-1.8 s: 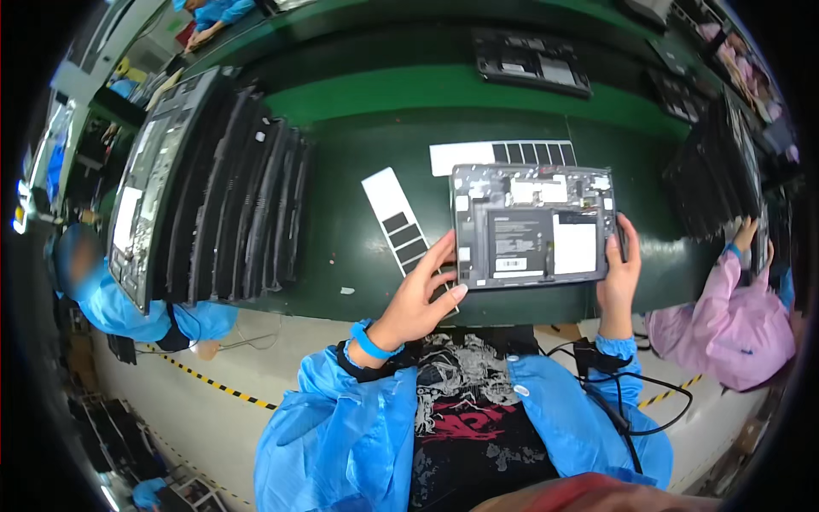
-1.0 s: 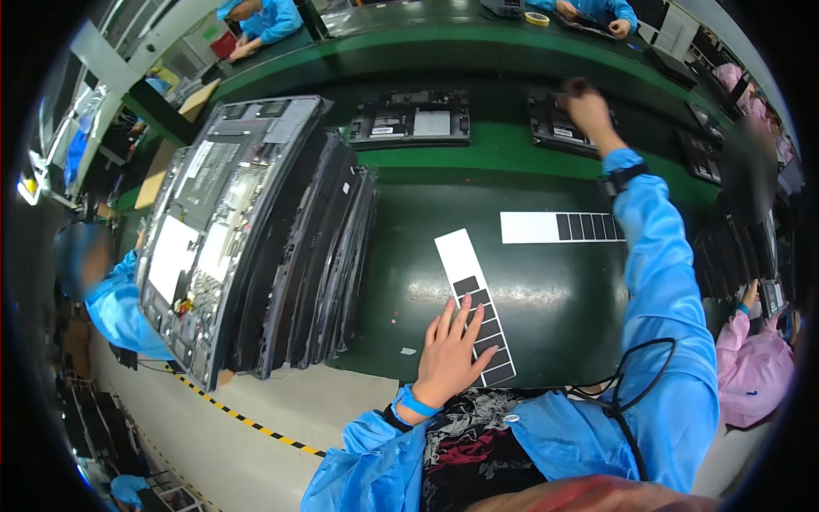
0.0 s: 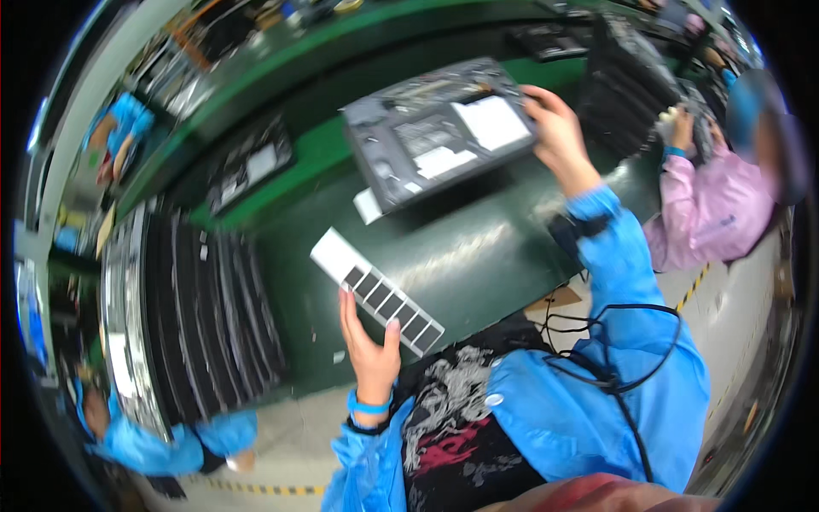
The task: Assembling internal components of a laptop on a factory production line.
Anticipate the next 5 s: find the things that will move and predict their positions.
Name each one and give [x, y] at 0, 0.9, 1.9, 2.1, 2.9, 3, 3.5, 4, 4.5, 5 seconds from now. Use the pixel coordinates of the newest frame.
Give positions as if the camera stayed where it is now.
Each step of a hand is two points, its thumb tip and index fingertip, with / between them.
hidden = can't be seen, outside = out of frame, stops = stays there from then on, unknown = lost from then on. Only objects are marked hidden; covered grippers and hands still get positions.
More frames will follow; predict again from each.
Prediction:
open laptop chassis: [442, 132] [476, 255] stops
black tweezers: hidden [510, 130] [445, 144] [445, 145] [487, 135] [507, 157] [515, 184] [511, 185] [506, 187] [504, 188]
left hand: [396, 320]/[348, 291] [420, 214]/[397, 192] [456, 194]/[426, 173] [456, 196]/[424, 174] [444, 185]/[416, 174] [434, 177]/[411, 168] [463, 212]/[453, 211] [466, 207]/[454, 213] [464, 206]/[450, 215] [466, 208]/[443, 213]
right hand: [524, 101]/[520, 88] [498, 124]/[483, 135] [435, 143]/[434, 146] [434, 145]/[434, 146] [471, 132]/[465, 133] [492, 154]/[487, 156] [503, 182]/[497, 181] [499, 184]/[494, 182] stops

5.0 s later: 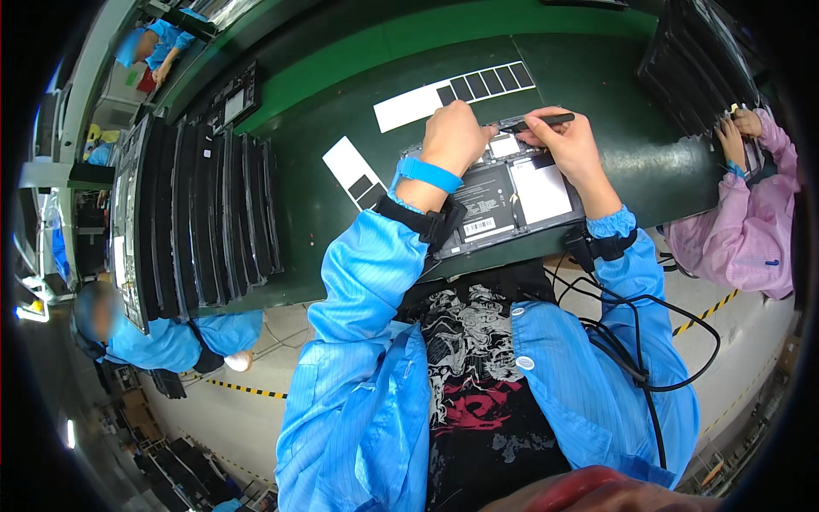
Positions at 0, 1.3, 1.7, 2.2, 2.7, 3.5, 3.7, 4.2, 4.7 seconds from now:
black tweezers: [540, 122] [408, 172] [415, 171] [422, 168] [516, 125] [498, 132] [499, 131] [505, 121] [397, 153]
left hand: [494, 134]/[469, 135] [409, 228]/[370, 199] [410, 227]/[370, 199] [410, 227]/[373, 197] [460, 236]/[458, 199] [479, 238]/[478, 206] [494, 220]/[481, 178] [496, 207]/[478, 160] [395, 215]/[363, 185]
right hand: [530, 119]/[525, 117] [393, 177]/[402, 172] [400, 176]/[408, 169] [405, 171]/[404, 165] [505, 123]/[496, 122] [488, 131]/[483, 128] [490, 129]/[485, 127] [498, 115]/[487, 111] [381, 155]/[392, 153]

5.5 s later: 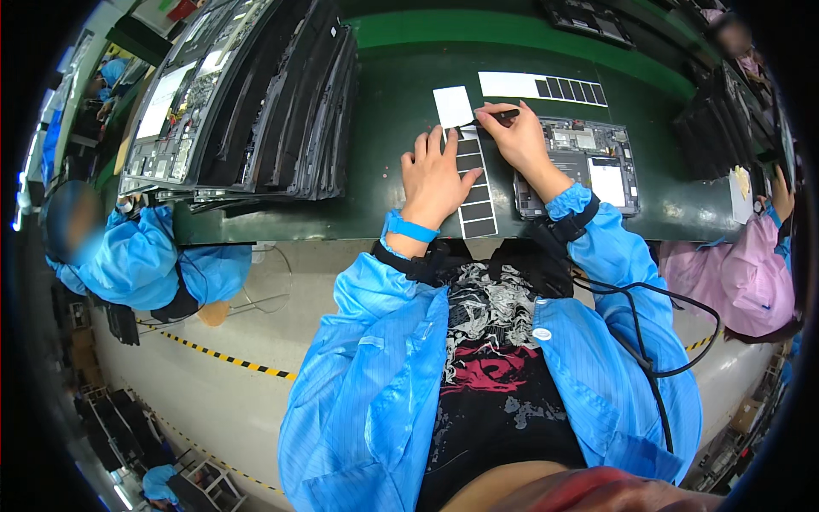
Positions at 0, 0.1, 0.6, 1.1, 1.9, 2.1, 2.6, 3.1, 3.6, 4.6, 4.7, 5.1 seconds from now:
open laptop chassis: [576, 166] [576, 166] [576, 166] [576, 166] [576, 166] [576, 166] [584, 160] outside [390, 1] stops
open laptop chassis: [589, 19] [589, 19] [589, 19] [589, 19] [589, 19] [589, 19] [589, 19] [589, 19] outside [578, 140] [575, 148] [565, 162]
black tweezers: [491, 118] [499, 114] [638, 137] [629, 140] [629, 141] [636, 126] [640, 179] hidden hidden hidden hidden hidden
left hand: [474, 172]/[453, 133] [474, 172]/[452, 133] [583, 182]/[582, 154] [605, 200]/[610, 172] [608, 206]/[614, 170] [609, 201]/[611, 156] [532, 212]/[529, 181] [478, 193]/[465, 156] [483, 201]/[472, 164] [527, 181]/[501, 143] [531, 185]/[502, 148] [525, 160]/[495, 122]
right hand: [481, 114]/[481, 115] [487, 111]/[484, 110] [635, 131]/[625, 127] [628, 133]/[619, 133] [625, 135]/[616, 133] [641, 120]/[628, 114] [631, 185]/[633, 170] [543, 13]/[546, 5] outside [653, 150]/[650, 136] [648, 162]/[646, 150] [680, 153]/[666, 144]

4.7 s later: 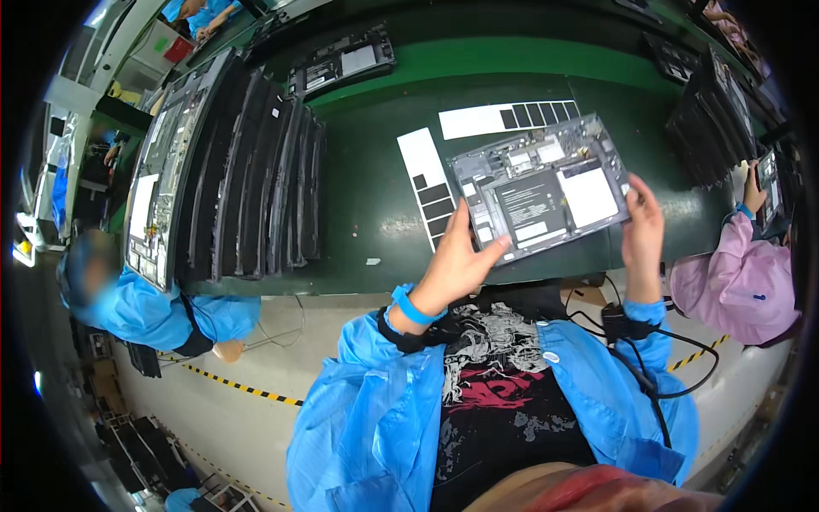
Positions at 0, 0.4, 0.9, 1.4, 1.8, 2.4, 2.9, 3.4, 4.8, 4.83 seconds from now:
black tweezers: hidden hidden [544, 98] [538, 102] [542, 100] [574, 95] [589, 140] [583, 140] [606, 154] [609, 162]
left hand: [495, 233]/[469, 194] [490, 206]/[457, 169] [535, 146]/[510, 116] unknown
right hand: [632, 184]/[630, 168] [666, 170]/[650, 160] [533, 91]/[530, 95] [528, 98]/[528, 99] [529, 99]/[530, 100] [564, 90]/[560, 91] [575, 137]/[573, 137] [568, 138]/[566, 138] [598, 144]/[591, 147] [601, 151]/[594, 155]

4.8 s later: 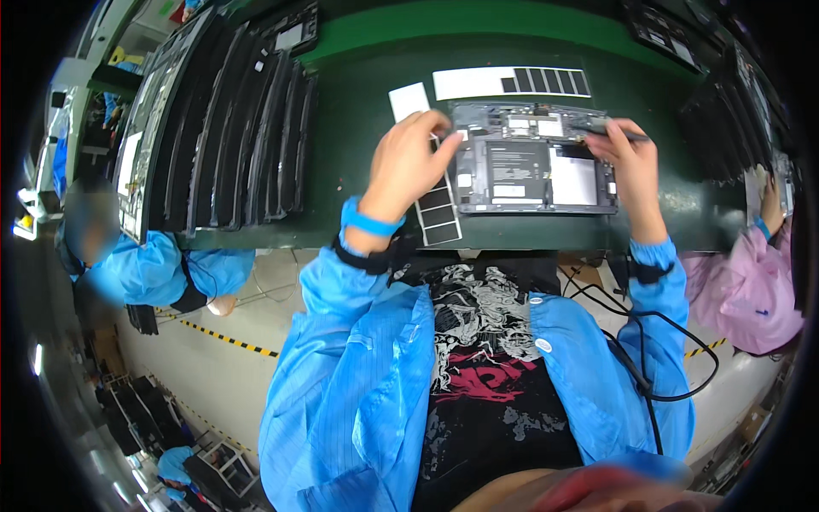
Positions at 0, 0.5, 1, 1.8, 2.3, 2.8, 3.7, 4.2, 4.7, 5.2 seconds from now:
black tweezers: [614, 133] [448, 134] [445, 134] [555, 112] [551, 115] [553, 113] [437, 123] [507, 118] [633, 125] [615, 130]
left hand: [459, 140]/[443, 130] [428, 189]/[410, 152] [435, 190]/[408, 148] [508, 188]/[512, 157] [507, 192]/[513, 162] [529, 198]/[520, 144] [428, 175]/[405, 127] [421, 172]/[396, 123] [574, 178]/[579, 140] [575, 196]/[583, 176]
right hand: [606, 120]/[599, 123] [435, 133]/[442, 130] [431, 135]/[435, 129] [545, 107]/[537, 106] [543, 108]/[535, 105] [543, 106]/[536, 104] [424, 122]/[433, 119] [486, 114]/[485, 108] [625, 115]/[618, 113] [606, 123]/[599, 121]

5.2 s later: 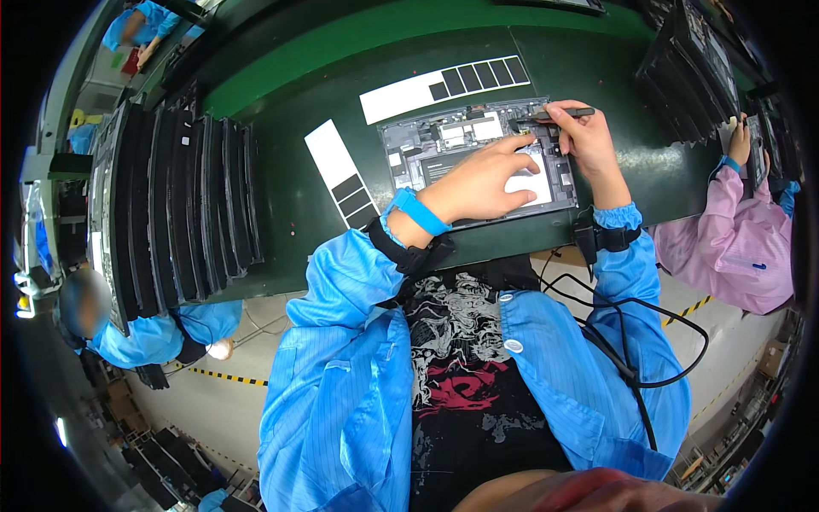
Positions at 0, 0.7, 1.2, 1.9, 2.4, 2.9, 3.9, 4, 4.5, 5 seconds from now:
open laptop chassis: [479, 161] [479, 161] [477, 164] [356, 16] [299, 37] stops
open laptop chassis: [553, 4] [553, 4] [553, 4] [553, 4] outside outside [481, 180] stops
black tweezers: [563, 114] [566, 114] [576, 141] hidden hidden hidden [505, 57] [496, 56] [485, 65] [483, 67]
left hand: [527, 196]/[534, 172] [550, 198]/[540, 142] [427, 194]/[403, 155] [390, 229]/[371, 193] [388, 235]/[368, 201] [390, 227]/[368, 193] [468, 110]/[453, 88] [465, 109]/[444, 89] [471, 121]/[453, 93] [476, 125]/[450, 93]
right hand: [551, 109]/[545, 107] [556, 106]/[548, 102] [579, 152]/[576, 134] outside outside outside [489, 49]/[485, 59] [476, 49]/[474, 58] [472, 66]/[471, 68] [472, 63]/[470, 62]

